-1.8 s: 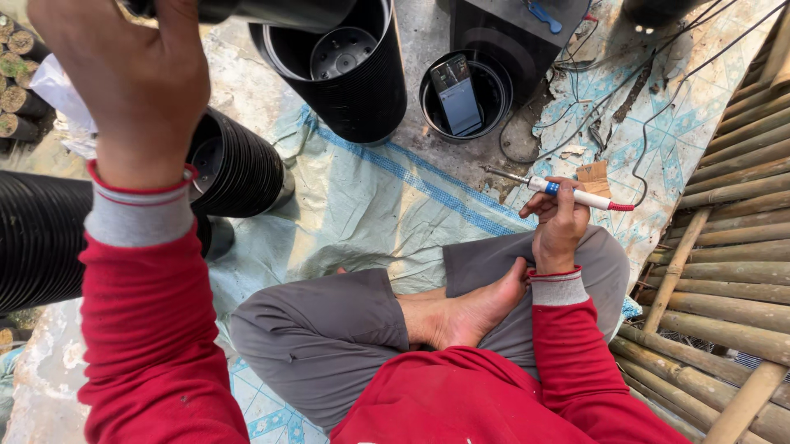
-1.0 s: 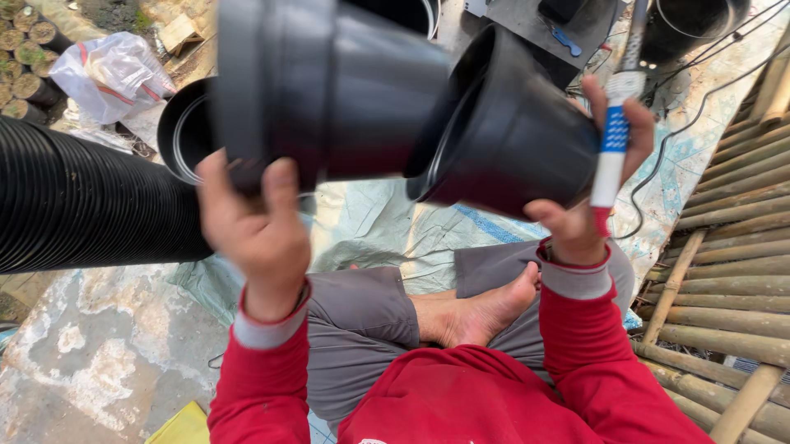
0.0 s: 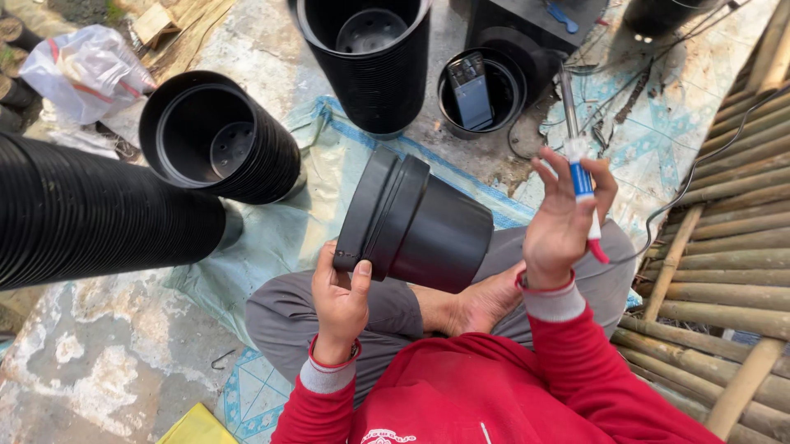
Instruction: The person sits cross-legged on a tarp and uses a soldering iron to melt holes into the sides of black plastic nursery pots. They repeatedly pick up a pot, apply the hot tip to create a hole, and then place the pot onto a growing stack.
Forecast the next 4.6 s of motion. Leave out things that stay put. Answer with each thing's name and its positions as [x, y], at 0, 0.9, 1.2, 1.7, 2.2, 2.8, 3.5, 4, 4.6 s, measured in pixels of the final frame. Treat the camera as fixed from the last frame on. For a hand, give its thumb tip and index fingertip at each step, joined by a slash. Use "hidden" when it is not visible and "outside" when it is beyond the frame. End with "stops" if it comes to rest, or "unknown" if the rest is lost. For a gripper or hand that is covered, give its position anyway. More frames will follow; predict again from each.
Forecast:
white and blue soldering iron: [580, 176] [536, 318] [553, 307] [678, 258] [717, 199] [630, 114] [600, 82] [540, 132] [521, 135]
black plastic pot with rim holes: [377, 210] [460, 344] [467, 348] [477, 410] [508, 321] [483, 173] [476, 158] [469, 149] [461, 149]
black plastic nursery pot: [434, 229] [480, 406] [480, 417] outside [527, 385] [485, 212] [477, 199] [472, 189] [463, 187]
left hand: [369, 263]/[362, 247] [430, 413]/[411, 355] [440, 419]/[414, 354] outside/[445, 443] [517, 386]/[492, 345] [481, 177]/[470, 165] [458, 146]/[451, 163] [450, 139]/[443, 156] [444, 138]/[437, 159]
right hand: [594, 197]/[590, 162] [519, 329]/[519, 302] [550, 303]/[533, 295] [720, 264]/[658, 244] [756, 192]/[698, 187] [630, 98]/[613, 108] [570, 72]/[574, 93] [518, 120]/[524, 131] [500, 124]/[509, 137]

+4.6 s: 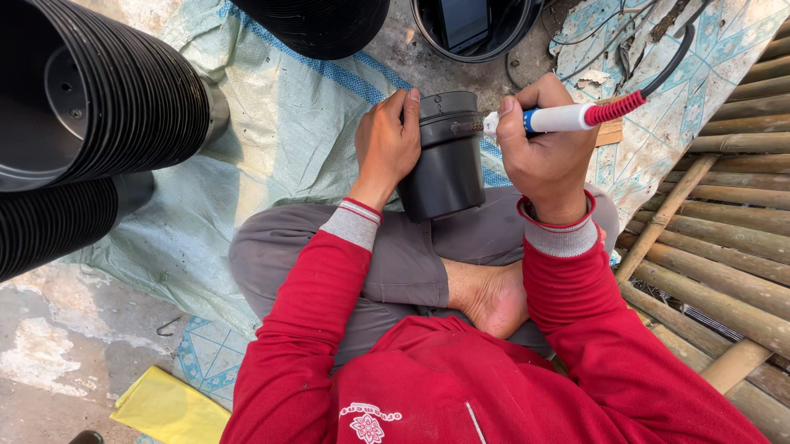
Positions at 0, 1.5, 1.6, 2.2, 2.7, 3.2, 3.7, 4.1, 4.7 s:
white and blue soldering iron: [537, 121] [508, 130] [506, 131] [604, 74] [605, 87] [539, 111] [605, 120] [534, 144] [522, 141]
black plastic pot with rim holes: [441, 109] [443, 117] [444, 117] [464, 132] [480, 142] [470, 146] [449, 125] [434, 115] [430, 113]
black plastic nursery pot: [441, 166] [441, 175] [442, 175] [455, 220] [471, 218] [478, 207] [450, 185] [439, 176] [435, 173]
left hand: [416, 91]/[406, 121] [421, 100]/[412, 127] [422, 100]/[412, 127] [362, 107]/[389, 127] [335, 144]/[392, 109] [453, 160]/[434, 161] [419, 112]/[414, 136] [412, 99]/[407, 122] [411, 98]/[404, 128]
right hand: [506, 98]/[518, 119] [475, 116]/[491, 129] [472, 116]/[489, 131] [639, 65]/[596, 57] [613, 74]/[587, 72] [510, 94]/[514, 91] [566, 96]/[571, 105] [497, 123]/[512, 137] [486, 120]/[503, 135]

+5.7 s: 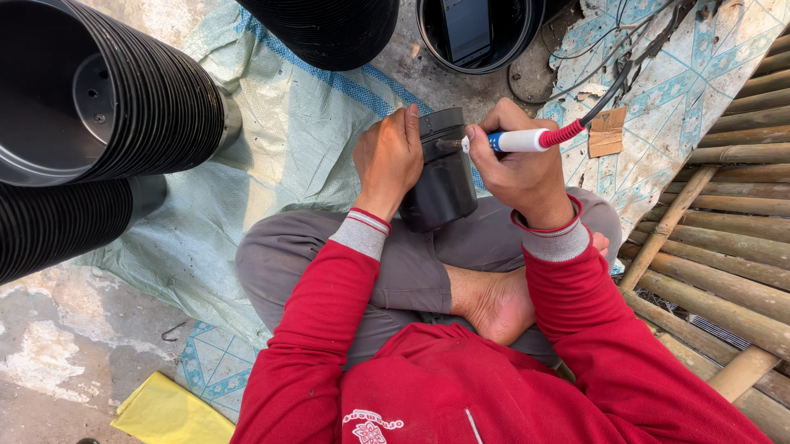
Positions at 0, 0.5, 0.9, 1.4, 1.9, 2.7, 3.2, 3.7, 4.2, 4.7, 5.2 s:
white and blue soldering iron: [506, 142] [493, 146] [558, 142] [555, 89] [545, 109] [539, 139] [525, 136] [514, 134] [510, 135] [504, 140] [716, 96]
black plastic pot with rim holes: [434, 123] [435, 124] [435, 122] [453, 122] [469, 150] [443, 114] [439, 113] [439, 116] [441, 117] [442, 119] [434, 142]
black plastic nursery pot: [438, 181] [437, 182] [438, 181] [449, 211] [472, 212] [444, 173] [442, 172] [439, 175] [441, 176] [442, 178] [435, 222]
left hand: [414, 106]/[409, 136] [414, 107]/[410, 133] [414, 105]/[408, 130] [346, 116]/[390, 139] [453, 162]/[438, 161] [422, 105]/[410, 130] [419, 104]/[408, 131] [416, 107]/[406, 132] [418, 108]/[408, 135] [420, 108]/[409, 134] [353, 135]/[367, 162]
right hand: [468, 128]/[487, 140] [457, 132]/[476, 142] [523, 111]/[532, 123] [583, 73]/[548, 70] [524, 93]/[528, 86] [506, 120]/[520, 130] [492, 120]/[507, 130] [479, 126]/[494, 133] [474, 128]/[490, 135] [467, 133]/[486, 140] [727, 76]/[707, 92]

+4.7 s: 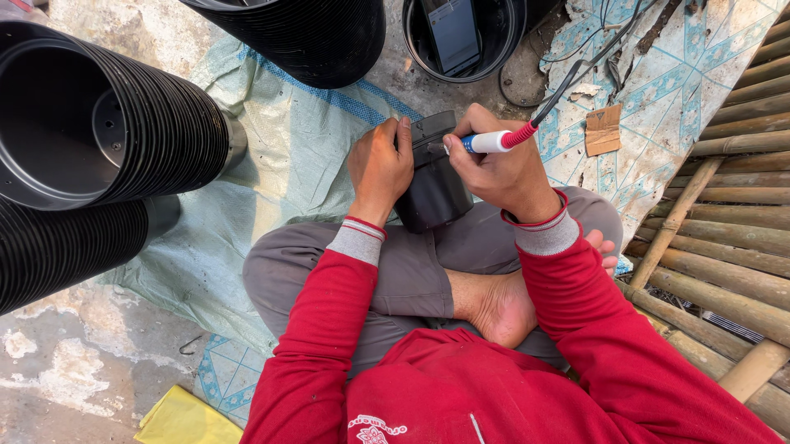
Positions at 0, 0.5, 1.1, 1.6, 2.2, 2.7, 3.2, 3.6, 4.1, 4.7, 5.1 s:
white and blue soldering iron: [481, 143] [684, 88] [666, 90] [657, 88] [641, 86] [656, 83] [636, 131] [669, 111] [624, 110] [567, 139] [529, 141]
black plastic pot with rim holes: [428, 127] [421, 149] outside outside outside outside [438, 156] [456, 162] [458, 156] [439, 130] [437, 129]
black plastic nursery pot: [432, 184] [427, 226] outside hidden hidden hidden hidden hidden hidden hidden hidden
black plastic nursery pot: hidden hidden hidden hidden hidden outside [509, 180] [468, 218] [461, 208] [445, 183] [442, 184]
left hand: [406, 118]/[398, 143] [342, 147]/[358, 172] outside outside [288, 20]/outside outside [453, 251]/[406, 213] [456, 214]/[447, 160] [455, 153]/[440, 156] [413, 119]/[409, 140] [414, 118]/[408, 140]
right hand: [447, 138]/[464, 144] [691, 68]/[676, 84] [683, 63]/[669, 83] [663, 63]/[647, 83] [639, 62]/[626, 81] [662, 58]/[644, 71] [667, 142]/[636, 109] [677, 99]/[655, 85] [602, 89]/[591, 94] [538, 118]/[536, 131] [501, 123]/[501, 136]

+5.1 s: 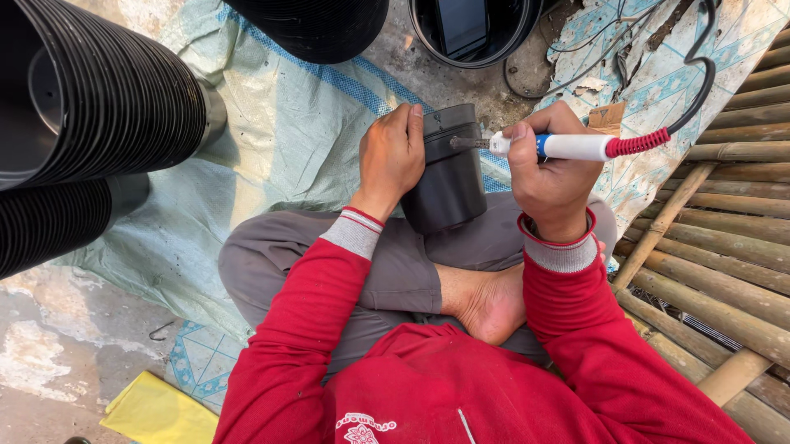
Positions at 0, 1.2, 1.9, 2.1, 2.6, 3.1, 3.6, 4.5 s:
white and blue soldering iron: [549, 146] [514, 143] [504, 144] [501, 144] [610, 123] [571, 89] [556, 118] [576, 139]
black plastic pot with rim holes: [443, 121] [437, 124] [441, 124] [442, 124] [441, 118] [455, 125] [472, 155] [447, 121]
black plastic nursery pot: [444, 181] [438, 182] [441, 184] [442, 184] [439, 181] [455, 218] [476, 220] [448, 182]
left hand: [419, 107]/[411, 130] [417, 108]/[410, 135] [418, 110]/[411, 135] [418, 110]/[410, 135] [396, 103]/[394, 124] [339, 123]/[385, 125] [442, 176]/[432, 168] [421, 106]/[413, 133]
right hand: [520, 123]/[518, 137] [484, 125]/[497, 141] [471, 130]/[484, 144] [468, 130]/[481, 144] [601, 99]/[588, 102] [600, 75]/[554, 66] [533, 102]/[531, 92] [546, 112]/[547, 129]

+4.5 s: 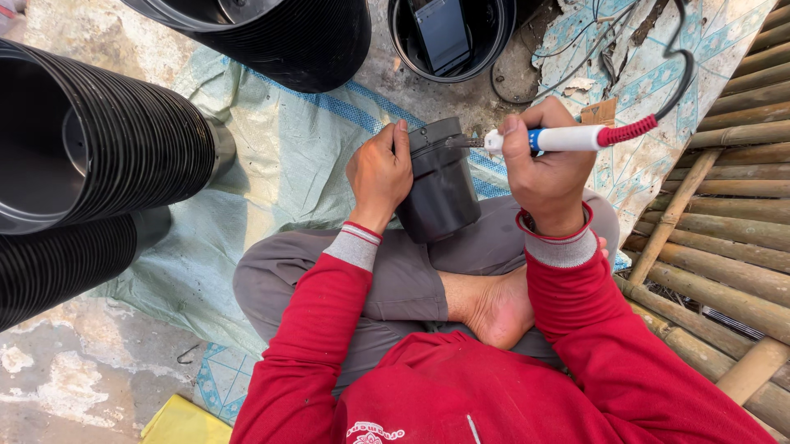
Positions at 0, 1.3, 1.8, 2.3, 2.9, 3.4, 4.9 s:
white and blue soldering iron: [543, 139] [489, 147] [480, 151] [475, 157] [538, 90] [519, 124] [503, 149]
black plastic pot with rim holes: [430, 134] [426, 137] [425, 138] [428, 139] [431, 143] [444, 162] [424, 135]
black plastic nursery pot: [437, 191] [434, 193] [432, 195] [434, 196] [435, 224] [454, 221] [431, 192]
left hand: [403, 123]/[399, 149] [400, 125]/[396, 152] [400, 125]/[398, 154] [401, 126]/[399, 150] [333, 130]/[360, 158] [397, 191]/[404, 155] [405, 122]/[399, 153]
right hand: [512, 117]/[516, 133] [453, 138]/[470, 149] [446, 144]/[464, 153] [447, 146]/[467, 156] [558, 79]/[526, 77] [499, 105]/[495, 99] [466, 134]/[479, 146]

